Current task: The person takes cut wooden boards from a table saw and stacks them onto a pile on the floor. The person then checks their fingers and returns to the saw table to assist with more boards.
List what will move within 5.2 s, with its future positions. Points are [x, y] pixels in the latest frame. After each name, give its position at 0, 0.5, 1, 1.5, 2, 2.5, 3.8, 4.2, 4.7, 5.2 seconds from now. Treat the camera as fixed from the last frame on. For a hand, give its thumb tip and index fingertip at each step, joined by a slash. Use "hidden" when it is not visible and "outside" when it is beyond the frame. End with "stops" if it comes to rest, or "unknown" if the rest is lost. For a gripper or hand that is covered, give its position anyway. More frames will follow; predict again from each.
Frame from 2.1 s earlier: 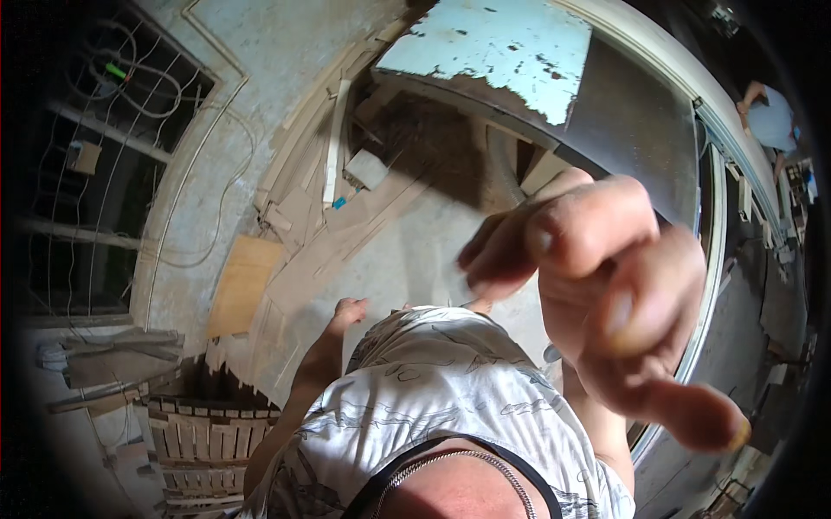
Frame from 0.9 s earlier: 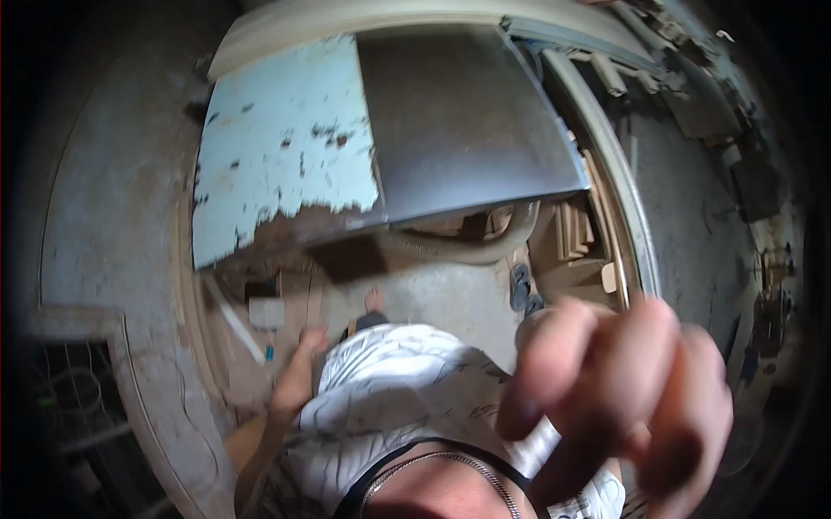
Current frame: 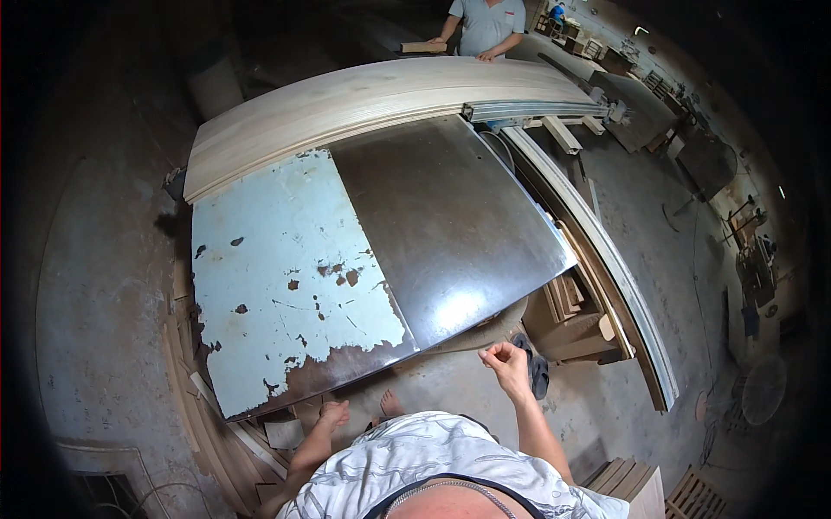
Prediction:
stack of pale wooden boards with knots: [325, 109] [325, 109] [325, 109] [325, 109] [325, 109] [325, 109] [325, 109] [325, 109] [347, 162] [347, 183]
left hand: [348, 401]/[344, 406] [348, 395]/[345, 401] [368, 400]/[368, 407] [372, 405]/[371, 412] [358, 382]/[358, 388] [356, 387]/[356, 391] [273, 430]/[260, 434] [290, 222]/[274, 210] [331, 169]/[314, 153] [344, 204]/[325, 182]
right hand: [481, 352]/[486, 358] [468, 334]/[475, 337] [489, 298]/[494, 303] [490, 293]/[493, 296] [485, 287]/[489, 292] [474, 291]/[480, 294] [467, 278]/[470, 281] [435, 265]/[441, 268] [412, 205]/[419, 196] [366, 156]/[382, 135]

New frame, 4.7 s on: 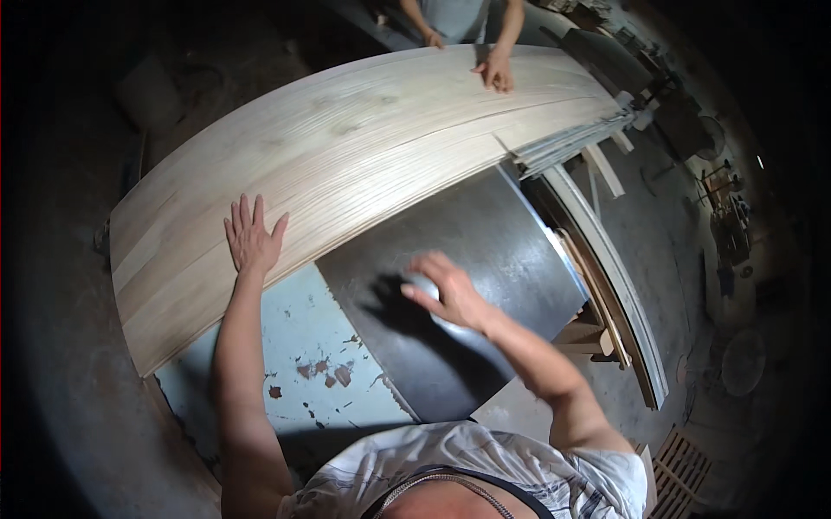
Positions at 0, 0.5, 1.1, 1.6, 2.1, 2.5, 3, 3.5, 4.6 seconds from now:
stack of pale wooden boards with knots: [301, 182] [310, 198] [324, 204] [289, 203] [267, 196] [308, 176] [261, 146] [174, 192] [151, 236]
left hand: [282, 215]/[255, 194] [309, 273]/[277, 246] [273, 144]/[257, 156] [262, 154]/[249, 171] [255, 161]/[243, 181] [240, 180]/[229, 177] [126, 338]/[116, 351] [104, 322]/[117, 349] [168, 459]/[192, 450]
right hand: [407, 291]/[413, 270] [326, 191]/[345, 152] [338, 225]/[357, 181] [321, 230]/[342, 186] [310, 229]/[332, 186] [315, 228]/[326, 200] [412, 227]/[427, 224] [364, 173]/[357, 191] [258, 308]/[268, 328]

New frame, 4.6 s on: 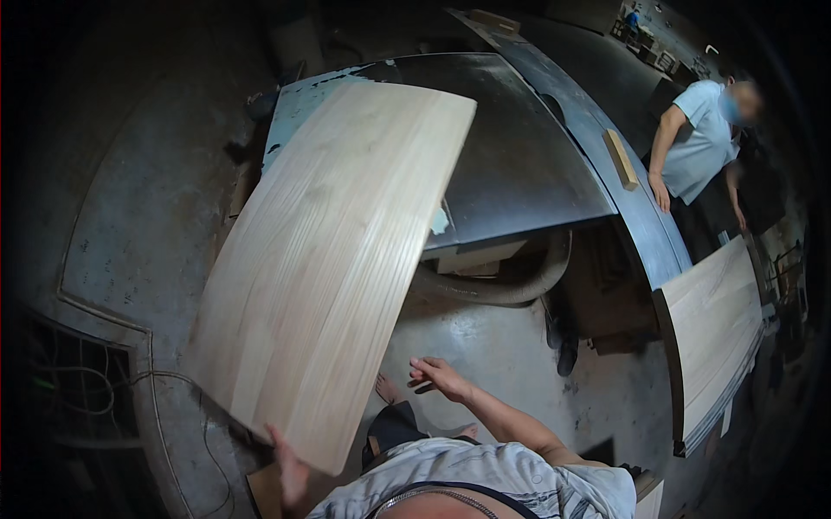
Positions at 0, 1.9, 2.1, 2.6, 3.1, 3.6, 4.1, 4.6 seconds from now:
stack of pale wooden boards with knots: [331, 259] [399, 126] stops
stack of pale wooden boards: [714, 331] [772, 352] [772, 356] [737, 325] [767, 324] [768, 330] [749, 413] [707, 493]
left hand: [269, 426]/[288, 415] [714, 373]/[704, 371] [710, 380]/[701, 378] [626, 353]/[625, 347] [600, 350]/[596, 347] [605, 328]/[597, 330] [561, 321]/[544, 323] [573, 319]/[554, 320]
right hand: [414, 360]/[412, 372] [714, 462]/[714, 460] [707, 463]/[707, 461] [732, 430]/[735, 427] [773, 374]/[765, 363] [773, 384]/[769, 372] unknown

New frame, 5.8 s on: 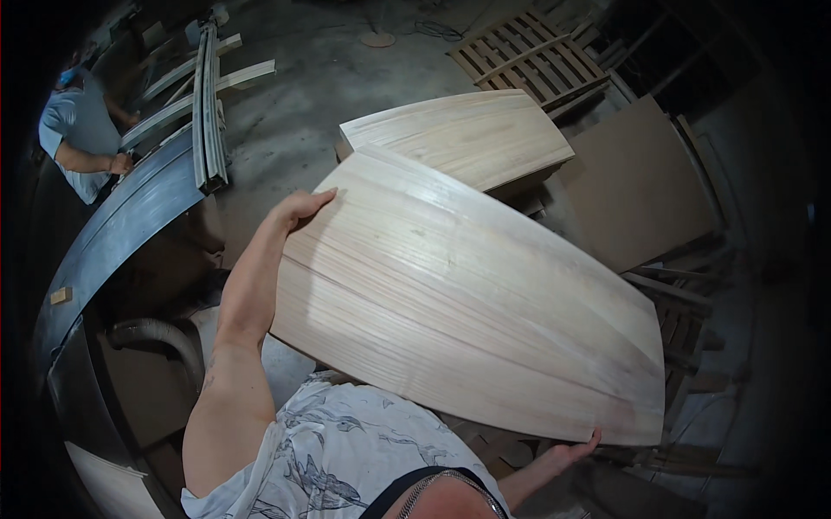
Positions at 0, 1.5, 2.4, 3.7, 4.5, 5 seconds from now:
stack of pale wooden boards: [467, 298] [495, 148] [477, 139] [460, 136] [448, 144] [450, 140]
left hand: [337, 187]/[327, 209] [338, 146]/[325, 167] [362, 147]/[348, 173] [380, 153]/[370, 168] [372, 190]/[364, 206] [339, 299]/[347, 315]
right hand: [602, 427]/[597, 415] [576, 152]/[569, 153] [538, 161]/[531, 170] [541, 158]/[528, 160] [470, 181]/[454, 197] [466, 177]/[443, 187]

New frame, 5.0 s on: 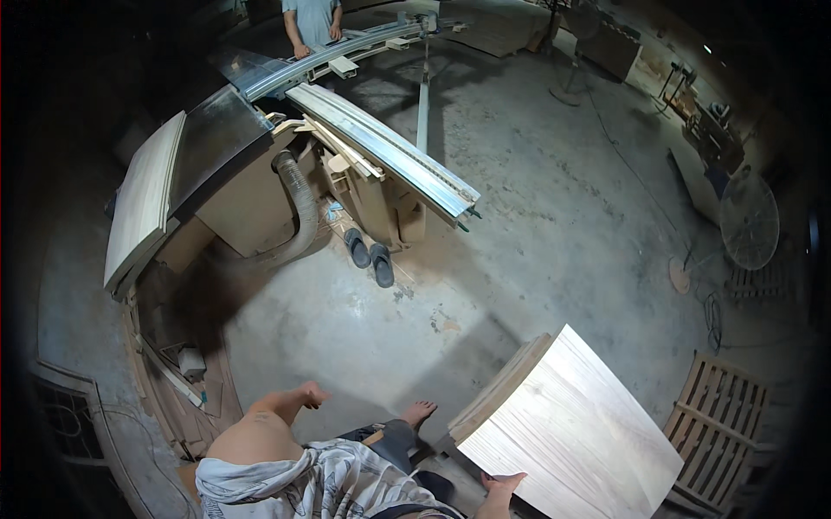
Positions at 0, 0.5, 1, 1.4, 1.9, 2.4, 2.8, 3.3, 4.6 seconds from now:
stack of pale wooden boards with knots: [143, 197] [143, 197] [143, 197] [143, 197] [143, 197] [143, 200] [154, 206] [155, 206] [172, 221]
left hand: [332, 391]/[319, 403] [309, 378]/[298, 387] [270, 370]/[264, 379] [208, 353]/[209, 363] [191, 373]/[195, 376] [148, 348]/[151, 350] [107, 284]/[105, 296] [115, 275]/[114, 291] [165, 301]/[176, 303]
right hand: [529, 469]/[505, 453] [471, 498]/[455, 499] [399, 487]/[393, 487] [344, 423]/[336, 429] [227, 244]/[229, 252] [163, 224]/[166, 233] [161, 227]/[166, 233] [160, 225]/[167, 231] [196, 292]/[194, 304]

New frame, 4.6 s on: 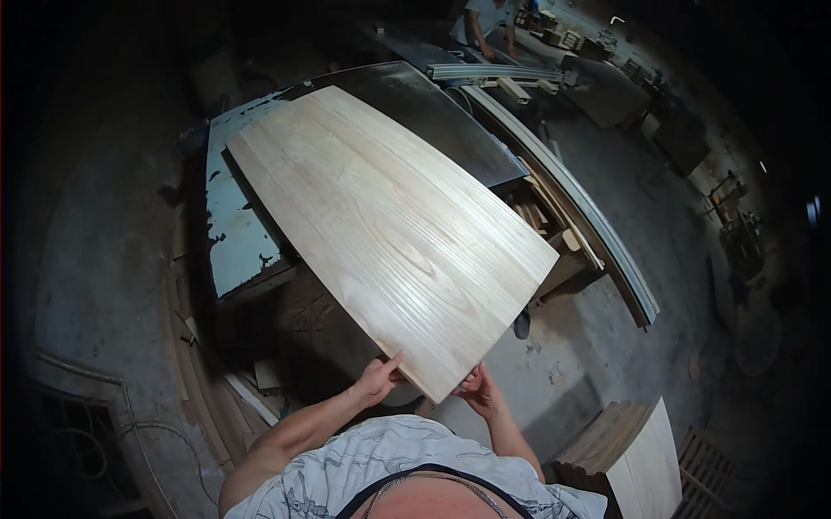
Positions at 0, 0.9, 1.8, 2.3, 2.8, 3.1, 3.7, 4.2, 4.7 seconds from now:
stack of pale wooden boards with knots: [383, 227] [395, 231] [415, 222] [373, 202] [375, 196] [373, 196] [386, 224] [420, 278] [480, 363]
left hand: [397, 353]/[408, 356] [302, 282]/[312, 289] [390, 280]/[409, 291] [330, 169]/[331, 173] [288, 114]/[271, 114] [287, 89]/[265, 94] [302, 87]/[293, 103] [412, 111]/[388, 117] [562, 173]/[580, 182]
right hand: [482, 358]/[473, 370] [474, 362]/[462, 361] [497, 372]/[486, 364] [498, 334]/[478, 322] [498, 342]/[485, 312] [479, 356]/[470, 328] [477, 382]/[466, 365] [425, 459]/[427, 438] [370, 499]/[382, 483]

